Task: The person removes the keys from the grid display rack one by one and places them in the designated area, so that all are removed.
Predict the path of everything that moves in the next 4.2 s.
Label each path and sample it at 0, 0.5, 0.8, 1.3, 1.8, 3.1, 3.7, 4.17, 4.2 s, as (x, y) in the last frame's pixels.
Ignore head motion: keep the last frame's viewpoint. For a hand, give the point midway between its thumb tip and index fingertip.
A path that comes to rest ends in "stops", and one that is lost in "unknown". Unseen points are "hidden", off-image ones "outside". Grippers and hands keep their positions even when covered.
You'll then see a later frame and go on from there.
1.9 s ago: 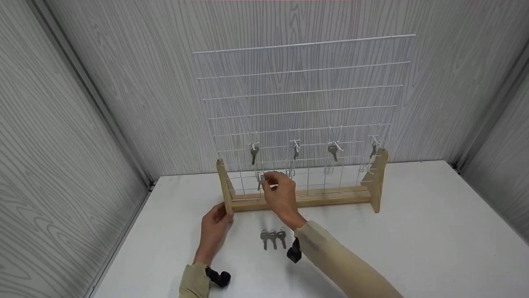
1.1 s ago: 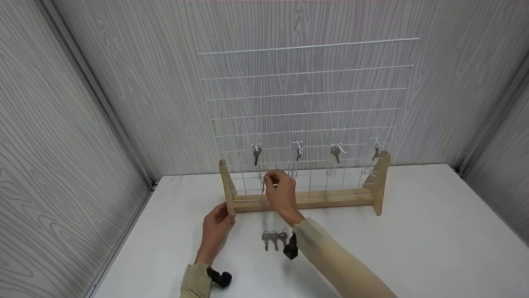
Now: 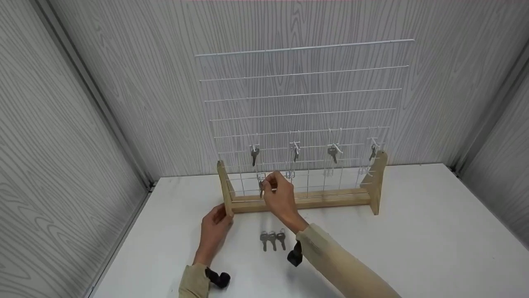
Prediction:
silver key with ring: (261, 188) (260, 191) (262, 192) (269, 198) (279, 204) (289, 235) stops
right hand: (261, 178) (261, 178) (262, 179) (268, 185) (278, 191) (288, 217) (288, 222) stops

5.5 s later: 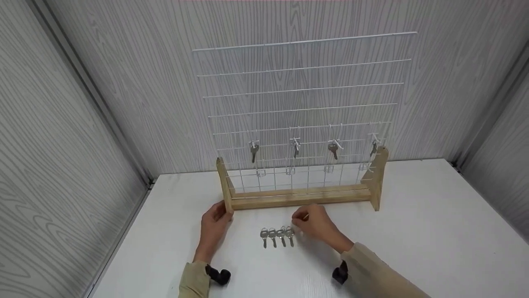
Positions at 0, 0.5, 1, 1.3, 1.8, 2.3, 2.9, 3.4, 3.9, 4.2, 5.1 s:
right hand: (288, 216) (293, 211) (302, 204) (314, 193) (340, 169) (357, 159) (371, 146) (377, 142) stops

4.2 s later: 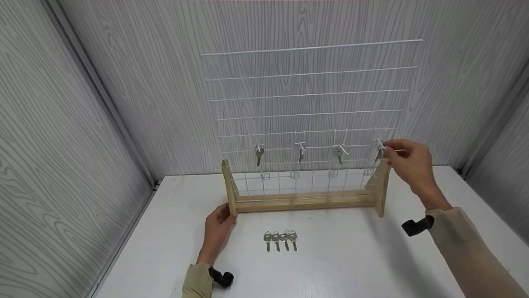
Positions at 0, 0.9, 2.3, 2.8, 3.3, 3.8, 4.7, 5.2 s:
silver key with ring: (379, 153) (382, 154) (384, 165) (375, 173) (363, 186) (353, 195) (332, 208) (319, 215)
right hand: (380, 143) (380, 143) (381, 152) (372, 162) (360, 173) (351, 181) (328, 193) (317, 202)

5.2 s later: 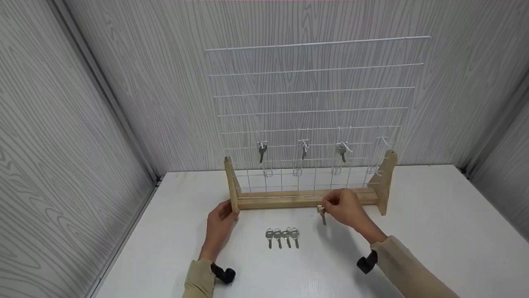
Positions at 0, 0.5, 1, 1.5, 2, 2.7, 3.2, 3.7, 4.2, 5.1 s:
silver key with ring: (322, 213) (313, 223) (307, 229) (304, 233) stops
right hand: (319, 200) (310, 209) (306, 216) (303, 220) (302, 222) (302, 222) (304, 216) (310, 205) (323, 189) (339, 160)

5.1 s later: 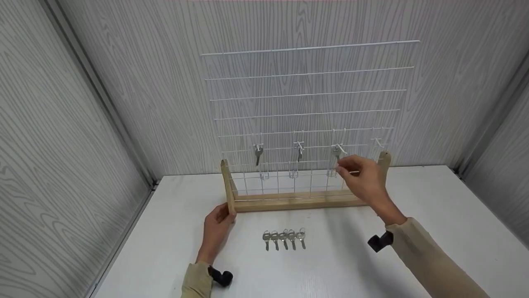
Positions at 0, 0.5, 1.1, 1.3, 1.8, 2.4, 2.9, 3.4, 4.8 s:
silver key with ring: (336, 153) (336, 153) (337, 153) (337, 153) (336, 154) (338, 155) (339, 158) (343, 161) (336, 179)
right hand: (334, 162) (338, 150) (337, 144) (335, 143) (336, 143) (339, 145) (340, 145) (343, 149) (336, 168)

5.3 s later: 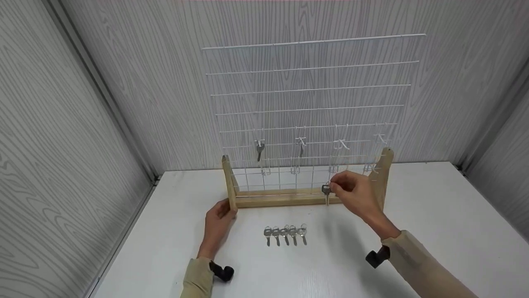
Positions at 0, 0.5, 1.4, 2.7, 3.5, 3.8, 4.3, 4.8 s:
silver key with ring: (326, 192) (316, 208) (311, 225) (310, 232) stops
right hand: (327, 180) (316, 196) (309, 213) (308, 219) (311, 208) (311, 199) (311, 180) (309, 166)

